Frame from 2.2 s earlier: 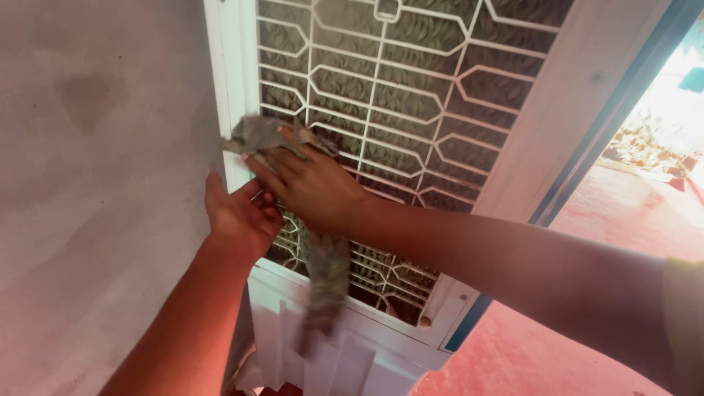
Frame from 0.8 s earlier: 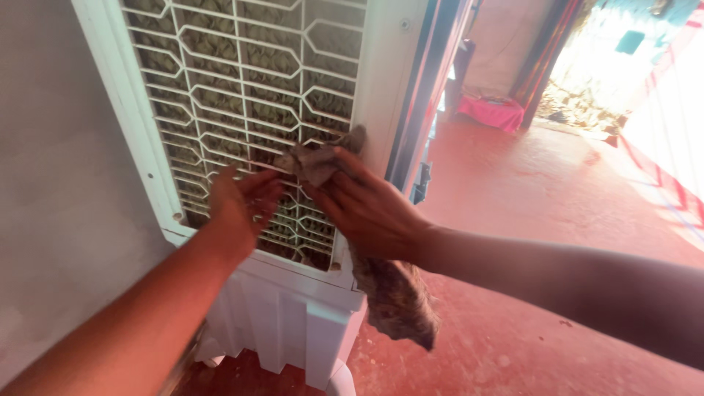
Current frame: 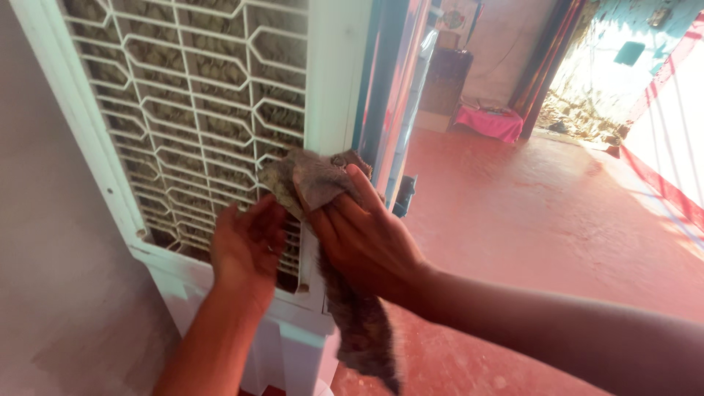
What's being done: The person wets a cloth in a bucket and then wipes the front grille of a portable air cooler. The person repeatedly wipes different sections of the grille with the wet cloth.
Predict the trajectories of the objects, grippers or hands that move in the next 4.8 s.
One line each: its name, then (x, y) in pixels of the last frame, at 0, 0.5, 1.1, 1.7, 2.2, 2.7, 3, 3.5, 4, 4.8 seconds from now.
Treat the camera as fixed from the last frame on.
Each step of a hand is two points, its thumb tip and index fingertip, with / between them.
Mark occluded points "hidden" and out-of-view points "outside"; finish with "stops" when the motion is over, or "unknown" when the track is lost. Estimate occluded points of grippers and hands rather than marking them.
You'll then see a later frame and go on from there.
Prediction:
dirty grey-brown cloth: (330, 209) (298, 241) (377, 261) (328, 260) (311, 241) (326, 238) (299, 247) (319, 252) (368, 296) (234, 305)
left hand: (228, 208)/(264, 202) (227, 205)/(279, 196) (233, 207)/(285, 195) (211, 205)/(266, 191) (194, 193)/(244, 173) (218, 173)/(270, 161) (217, 173)/(272, 162) (228, 196)/(274, 175) (249, 227)/(277, 215) (171, 221)/(196, 216)
right hand: (327, 233)/(302, 188) (275, 216)/(257, 162) (328, 197)/(309, 182) (316, 194)/(296, 152) (306, 191)/(288, 162) (288, 180)/(278, 139) (283, 198)/(267, 137) (295, 197)/(273, 141) (348, 273)/(329, 280) (238, 276)/(214, 220)

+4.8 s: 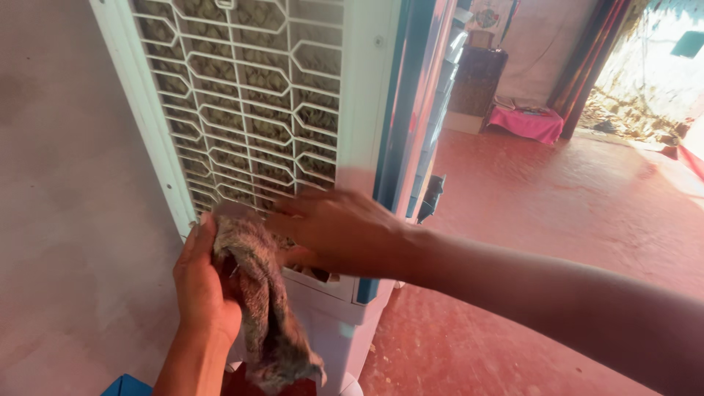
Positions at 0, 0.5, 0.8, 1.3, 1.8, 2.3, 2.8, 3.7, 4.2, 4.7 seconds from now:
dirty grey-brown cloth: (262, 295) (261, 177) (255, 182) (275, 221) (300, 258) (259, 259) (234, 163) (265, 181) (251, 155) (283, 231)
left hand: (208, 215)/(230, 212) (278, 182)/(273, 169) (296, 200)/(280, 192) (275, 202)/(251, 186) (283, 205)/(276, 190) (263, 263)/(240, 245) (227, 146)/(199, 138) (281, 178)/(282, 165) (244, 145)/(243, 133) (237, 174)/(242, 166)
right hand: (267, 266)/(247, 215) (309, 194)/(301, 184) (303, 191)/(302, 179) (313, 192)/(308, 176) (315, 190)/(311, 178) (310, 198)/(309, 189) (316, 196)/(310, 184) (301, 205)/(294, 186) (266, 129)/(242, 70) (273, 122)/(255, 86)

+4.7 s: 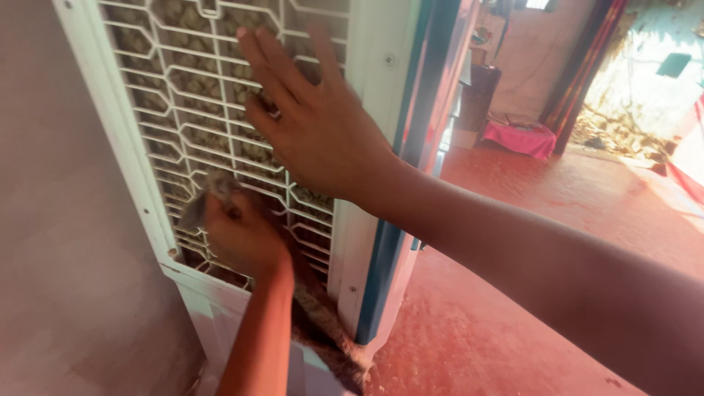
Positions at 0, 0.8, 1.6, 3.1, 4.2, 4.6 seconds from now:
dirty grey-brown cloth: (288, 259) (197, 202) (194, 192) (273, 277) (253, 227) (254, 293)
left hand: (236, 195)/(242, 186) (212, 196)/(184, 174) (205, 195)/(179, 173) (224, 223)/(218, 211) (257, 238)/(244, 215) (201, 250)/(185, 228)
right hand: (278, 138)/(259, 98) (265, 172)/(238, 141) (271, 175)/(241, 140) (277, 190)/(248, 161) (286, 207)/(259, 185) (293, 212)/(263, 195)

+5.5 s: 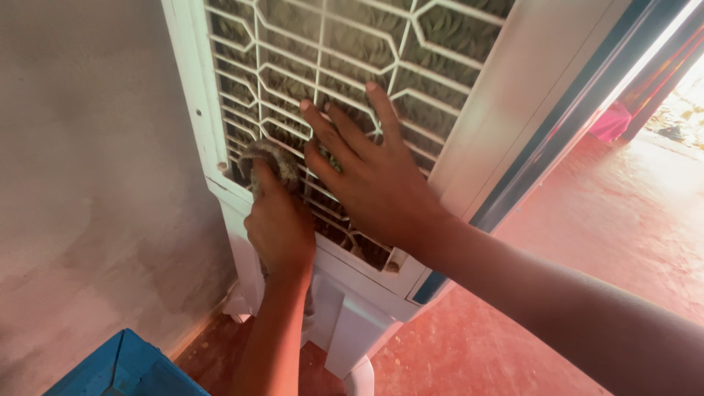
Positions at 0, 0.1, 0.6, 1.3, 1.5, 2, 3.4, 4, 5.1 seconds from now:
dirty grey-brown cloth: (275, 171) (279, 178) (260, 176) (330, 261) (329, 285) (364, 319) (375, 270) (352, 243) (371, 284)
left hand: (287, 192)/(260, 160) (294, 195)/(267, 159) (282, 199)/(261, 155) (311, 219)/(294, 201) (310, 279)/(317, 253) (307, 242)/(317, 247) (357, 230)/(345, 186) (355, 222)/(356, 183) (373, 216)/(369, 185)
right hand: (344, 174)/(319, 144) (343, 175)/(319, 146) (346, 179)/(318, 151) (370, 246)/(352, 210) (375, 261)/(362, 234) (369, 271)/(358, 284) (371, 193)/(362, 148) (376, 196)/(368, 149) (393, 224)/(384, 170)

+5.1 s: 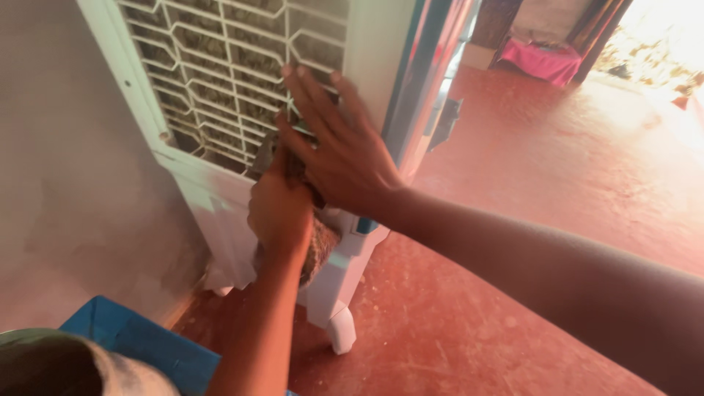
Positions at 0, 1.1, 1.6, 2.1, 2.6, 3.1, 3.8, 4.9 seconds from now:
dirty grey-brown cloth: (308, 220) (277, 298) (330, 241) (308, 214) (313, 220) (312, 233) (311, 199) (164, 135)
left hand: (299, 160)/(295, 134) (276, 204)/(287, 168) (318, 213)/(313, 186) (332, 242)/(317, 207) (331, 219)/(321, 188) (343, 233)/(324, 198) (238, 135)/(302, 146) (124, 158)/(173, 176)
right hand: (304, 156)/(285, 109) (357, 169)/(316, 141) (354, 177)/(317, 151) (357, 194)/(323, 172) (350, 195)/(325, 178) (351, 203)/(326, 180) (284, 186)/(315, 169) (197, 188)/(150, 153)

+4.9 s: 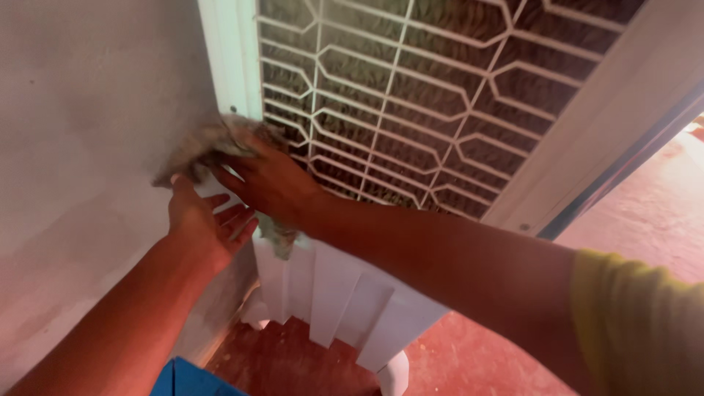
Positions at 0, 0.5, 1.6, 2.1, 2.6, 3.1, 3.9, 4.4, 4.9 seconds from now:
dirty grey-brown cloth: (225, 148) (401, 258) (245, 191) (464, 265) (460, 258) (443, 257) (446, 97) (431, 192) (322, 176)
left hand: (178, 178)/(229, 197) (236, 201)/(278, 220) (188, 214)/(217, 221) (355, 231)/(349, 238) (423, 219)/(458, 221) (395, 177)/(408, 194) (279, 162)/(345, 164) (231, 190)/(297, 180) (203, 196)/(282, 200)
right hand: (261, 214)/(209, 171) (431, 286)/(408, 285) (263, 218)/(260, 212) (488, 298)/(480, 288) (473, 278)/(496, 209) (480, 144)/(459, 172) (401, 169)/(361, 129) (425, 253)/(374, 211) (313, 233)/(263, 179)

